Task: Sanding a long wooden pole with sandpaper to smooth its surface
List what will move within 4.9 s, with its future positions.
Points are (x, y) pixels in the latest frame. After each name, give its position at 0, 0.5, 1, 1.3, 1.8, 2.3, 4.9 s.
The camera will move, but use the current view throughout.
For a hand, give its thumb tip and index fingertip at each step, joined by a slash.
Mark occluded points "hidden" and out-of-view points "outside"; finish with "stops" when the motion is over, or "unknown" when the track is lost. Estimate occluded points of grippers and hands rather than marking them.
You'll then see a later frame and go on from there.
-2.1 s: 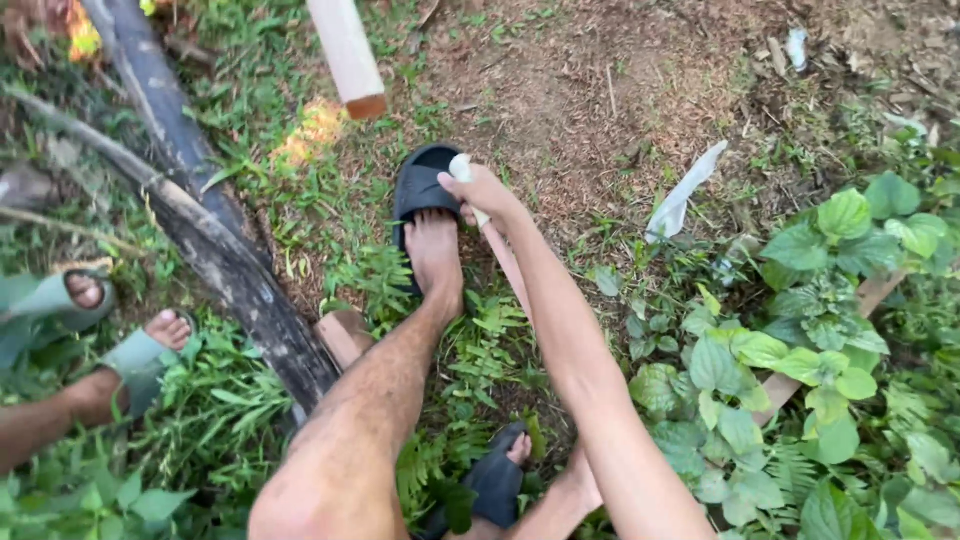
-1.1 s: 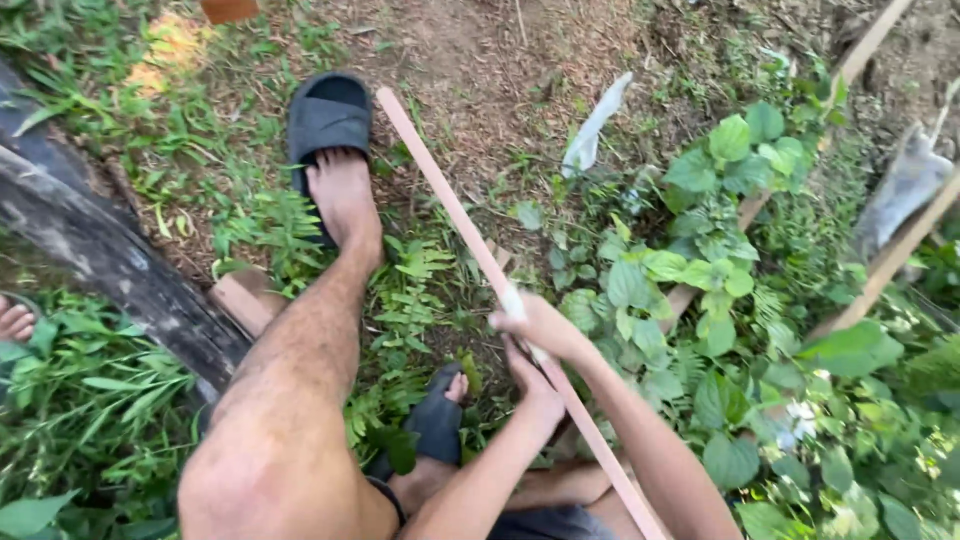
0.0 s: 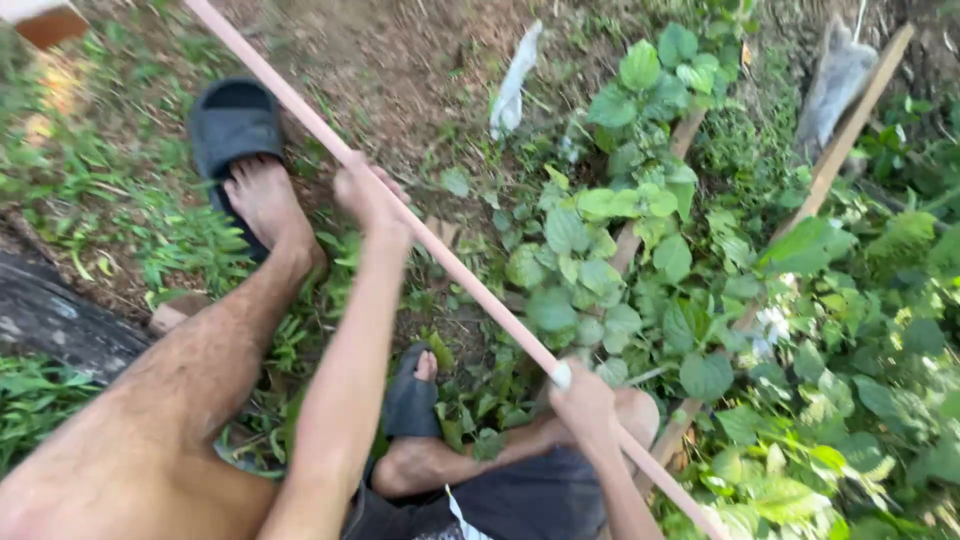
long thin wooden pole: (458, 272) (496, 277) (485, 262) (515, 284) (530, 283) (522, 280) outside
piece of sandpaper: (561, 375) (577, 361) (499, 281) (611, 386) (652, 422) (535, 307) hidden
left hand: (357, 154)/(366, 167) (345, 86)/(365, 125) (427, 160)/(441, 192) (387, 97)/(395, 133) (399, 93)/(406, 135) (480, 173)/(474, 208) outside/(340, 2)
right hand: (555, 389)/(566, 378) (567, 360)/(575, 359) (508, 304)/(519, 289) (603, 391)/(620, 383) (633, 418)/(649, 422) (543, 327)/(557, 315) unknown

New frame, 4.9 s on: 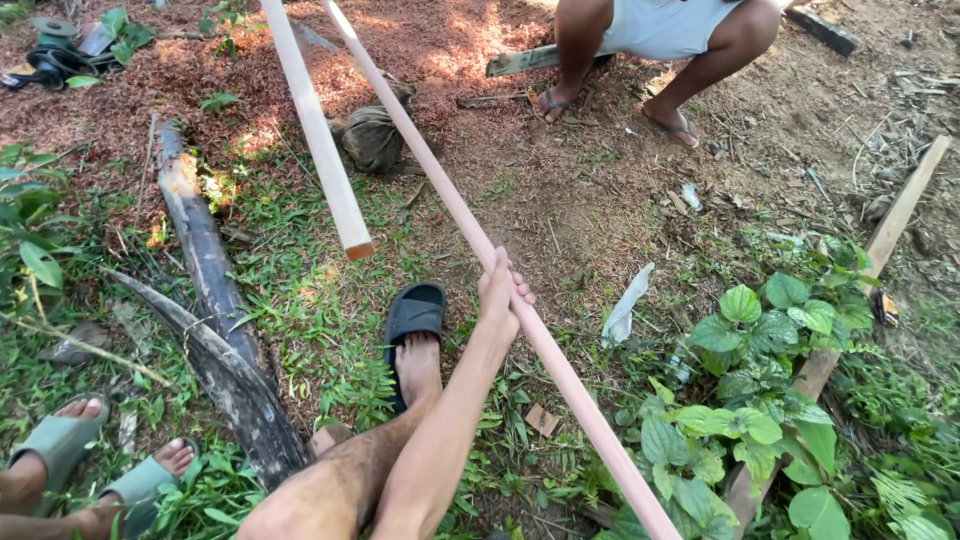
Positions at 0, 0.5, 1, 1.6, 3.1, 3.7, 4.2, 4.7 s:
long thin wooden pole: (483, 251) (487, 253) (525, 291) (550, 346) outside outside outside outside
piece of sandpaper: hidden hidden hidden (654, 530) outside outside outside outside
left hand: (501, 251)/(508, 267) (504, 251)/(513, 267) (471, 194)/(484, 201) (567, 331)/(573, 361) (648, 445)/(644, 480) (561, 279)/(551, 293) (636, 455)/(634, 495) (520, 284)/(512, 294)

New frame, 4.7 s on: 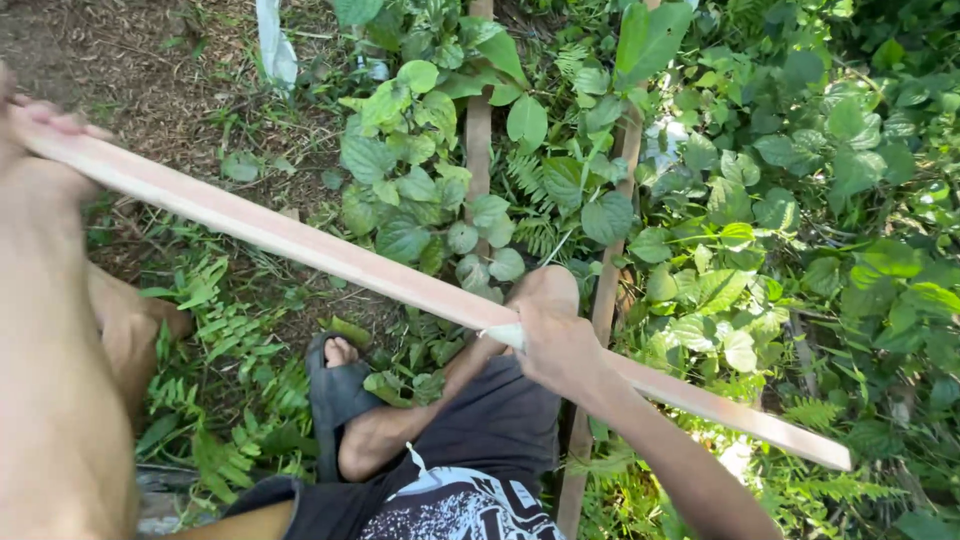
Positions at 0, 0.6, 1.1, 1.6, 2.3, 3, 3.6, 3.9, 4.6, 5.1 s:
long thin wooden pole: (420, 291) (370, 284) (327, 244) (218, 208) (299, 244) (216, 230) (199, 266) (218, 282) (220, 285) (217, 292)
piece of sandpaper: (506, 334) (530, 356) (513, 330) (531, 339) (563, 358) (607, 385) (481, 370) (358, 324) (484, 327) (423, 366)
left hand: (23, 81)/(25, 105) (74, 113)/(97, 145) (224, 149)/(209, 156) (109, 104)/(82, 114) (87, 150)/(138, 160) (199, 235)/(266, 226) (223, 279)/(250, 252) (205, 288)/(239, 264) stops
right hand: (522, 342)/(524, 319) (538, 364)/(541, 336) (522, 340)/(526, 308) (536, 354)/(544, 319) (559, 358)/(561, 327) (599, 392)/(605, 403) (464, 382)/(447, 351) (362, 343)/(337, 312) (473, 311)/(471, 290) (428, 357)/(416, 347)

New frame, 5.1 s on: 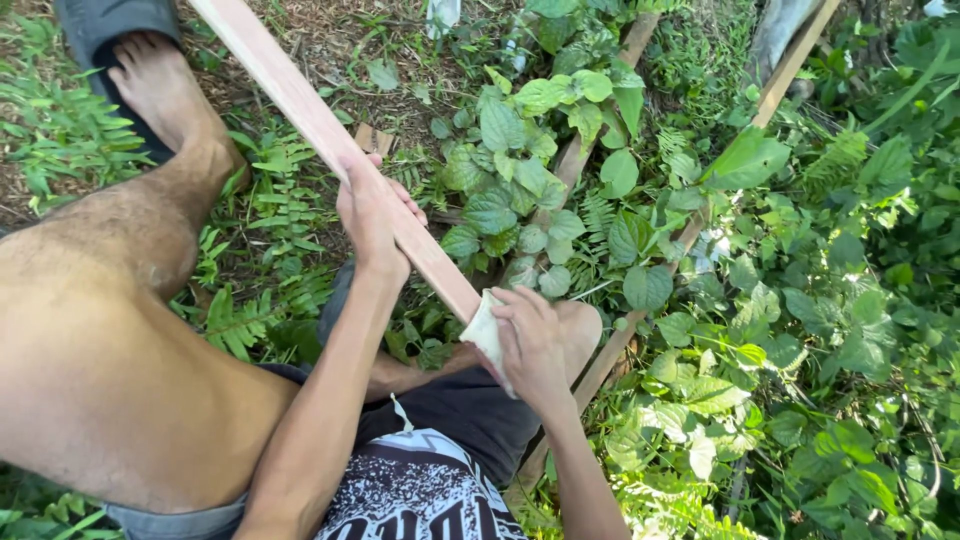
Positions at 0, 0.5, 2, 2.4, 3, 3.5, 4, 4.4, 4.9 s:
long thin wooden pole: (353, 172) (350, 161) (201, 99) (178, 84) (209, 77) (266, 119) (319, 162) (334, 179) (328, 185)
piece of sandpaper: (489, 333) (500, 336) (411, 267) (383, 228) (241, 35) (396, 231) (424, 278) (482, 343) (484, 341)
left hand: (344, 159)/(380, 160) (342, 163)/(383, 162) (297, 165)/(335, 128) (325, 171)/(355, 157) (326, 168)/(375, 166) (323, 178)/(361, 174) (315, 182)/(372, 182) (301, 186)/(360, 193) (298, 190)/(369, 196)
right hand: (496, 327)/(493, 313) (473, 357)/(487, 287) (402, 252)/(394, 203) (382, 221)/(371, 173) (227, 34)/outside (392, 231)/(393, 174) (422, 267)/(418, 215) (478, 326)/(463, 290) (469, 302)/(454, 312)

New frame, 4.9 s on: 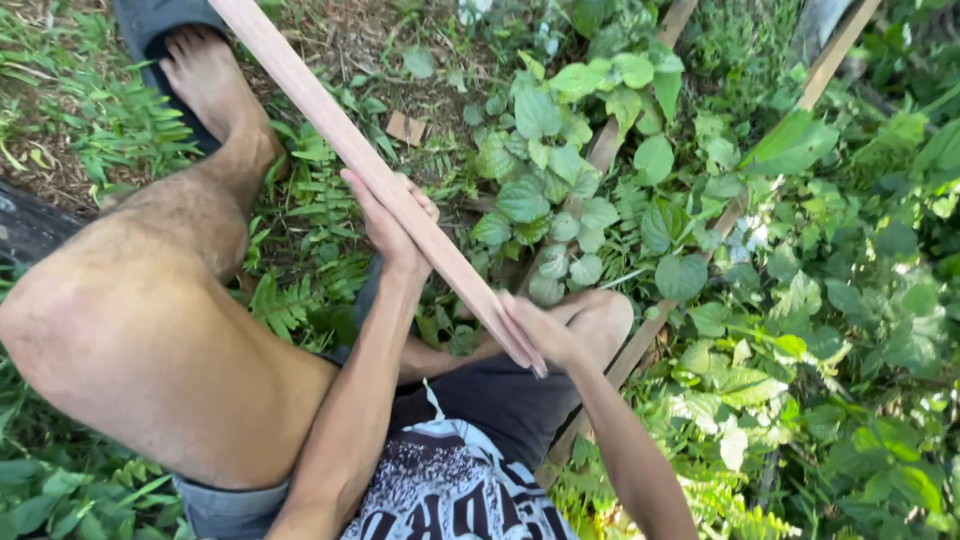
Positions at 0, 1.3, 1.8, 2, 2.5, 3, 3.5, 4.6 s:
long thin wooden pole: (378, 180) outside outside outside outside hidden hidden hidden
long thicker wooden pole: hidden hidden hidden hidden hidden hidden outside (404, 61)
piece of sandpaper: (518, 333) (481, 283) (326, 244) (326, 246) (197, 65) (474, 221) (529, 248) (582, 277)
left hand: (340, 183)/(408, 189) (243, 62)/(309, 103) (142, 5)/(168, 29) (154, 29)/(177, 43) outside/(78, 12) outside outside/(285, 3) (470, 141)/(466, 141)
right hand: (504, 294)/(487, 303) (458, 286)/(475, 262) (316, 204)/(322, 221) (314, 209)/(323, 228) (282, 192)/(279, 204) (470, 202)/(461, 190) (552, 208)/(515, 200) (565, 273)/(564, 243)

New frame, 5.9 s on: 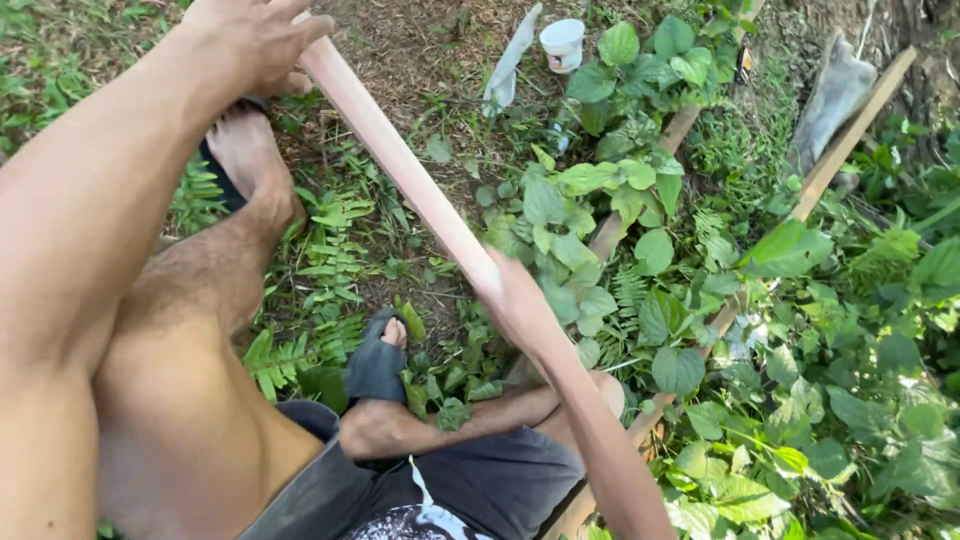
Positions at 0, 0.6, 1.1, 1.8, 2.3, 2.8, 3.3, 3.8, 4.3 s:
long thicker wooden pole: (413, 180) (369, 118) (398, 165) (424, 187) (414, 178) (412, 178) (419, 195) (371, 131) (426, 197)
piece of sandpaper: (489, 278) (399, 166) (464, 250) (541, 343) (431, 202) (449, 225) (521, 331) (376, 139) (491, 281)
left hand: (303, 87)/(316, 23) (322, 97)/(332, 29) (308, 129)/(339, 72) (278, 267)/(216, 241) (325, 72)/outside (299, 60)/(301, 40) (292, 39)/(312, 21) (305, 53)/(314, 27) (311, 51)/(323, 30)
right hand: (479, 284)/(477, 275) (378, 159)/(393, 165) (449, 243)/(459, 240) (531, 347)/(546, 316) (419, 198)/(429, 206) (439, 225)/(447, 229) (512, 336)/(532, 308) (354, 138)/(381, 142) (479, 281)/(485, 278)

